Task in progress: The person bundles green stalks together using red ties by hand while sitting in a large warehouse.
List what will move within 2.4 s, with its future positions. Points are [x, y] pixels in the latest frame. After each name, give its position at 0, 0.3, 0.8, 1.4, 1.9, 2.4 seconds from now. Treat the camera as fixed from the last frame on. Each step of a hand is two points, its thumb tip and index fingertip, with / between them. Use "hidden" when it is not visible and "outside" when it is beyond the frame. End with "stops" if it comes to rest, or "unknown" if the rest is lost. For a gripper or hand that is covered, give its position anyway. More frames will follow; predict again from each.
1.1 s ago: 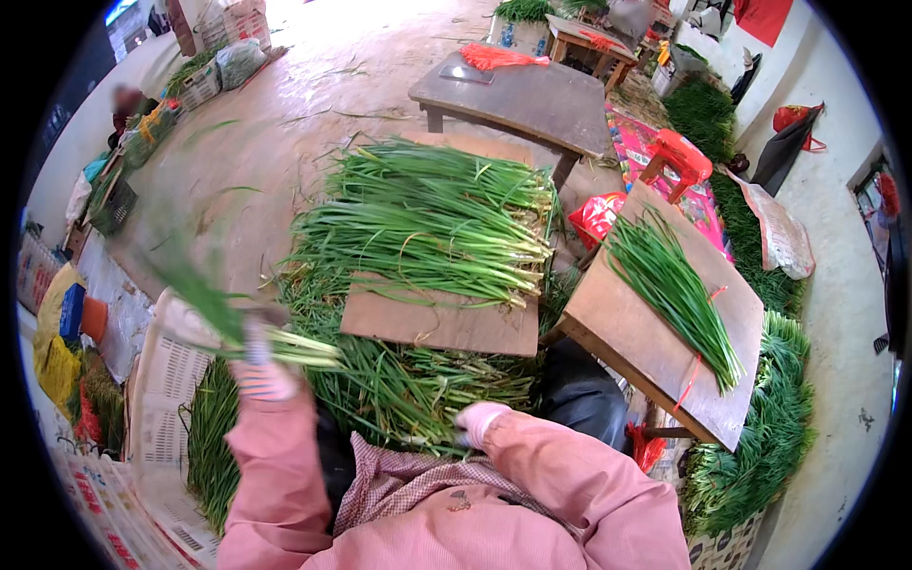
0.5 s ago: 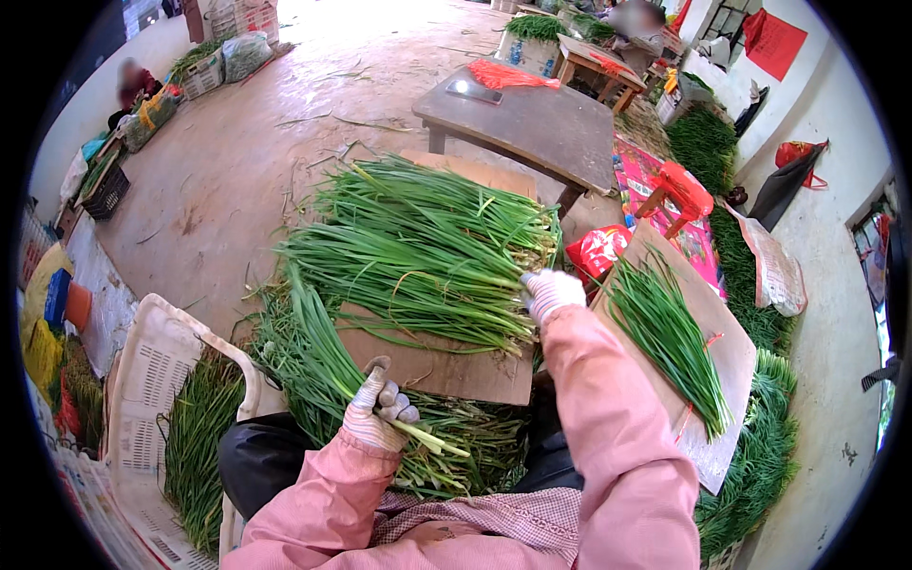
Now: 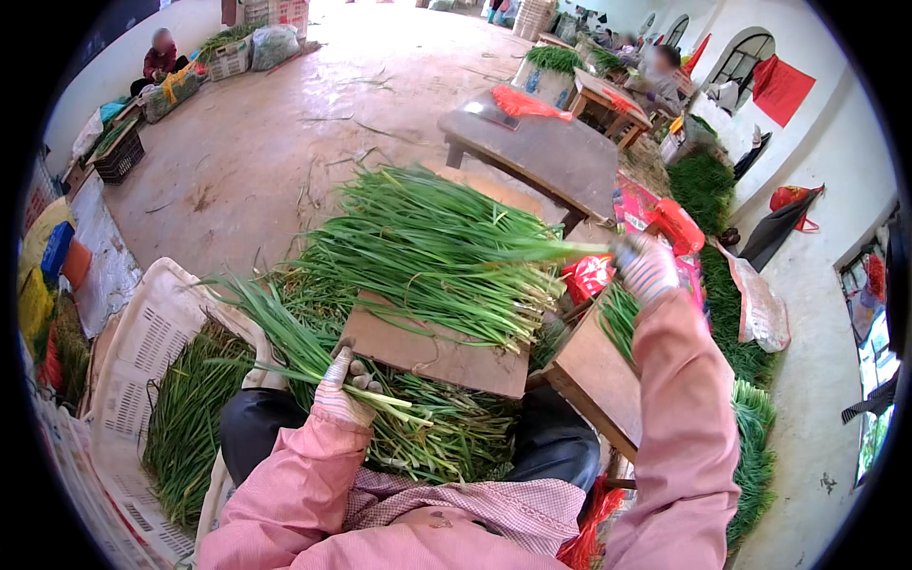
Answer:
bunch of green stalks: [311, 359] [310, 370] [358, 367] [385, 390] [277, 297] [337, 355]
long green stalk with pale base: [542, 252] [607, 135] [462, 261] [409, 387] hidden hidden
withered yellow leaf: hidden [643, 174] [561, 300] [483, 397] [491, 408] hidden
left hand: [338, 351]/[340, 343] [347, 363]/[345, 357] [407, 383]/[413, 375] [428, 413]/[430, 406] [326, 321]/[321, 308] [365, 367]/[360, 351]
right hand: [607, 245]/[606, 249] [734, 65]/[727, 71] [560, 358]/[560, 339] [464, 440]/[444, 442] [460, 475]/[459, 468] [534, 319]/[545, 301]

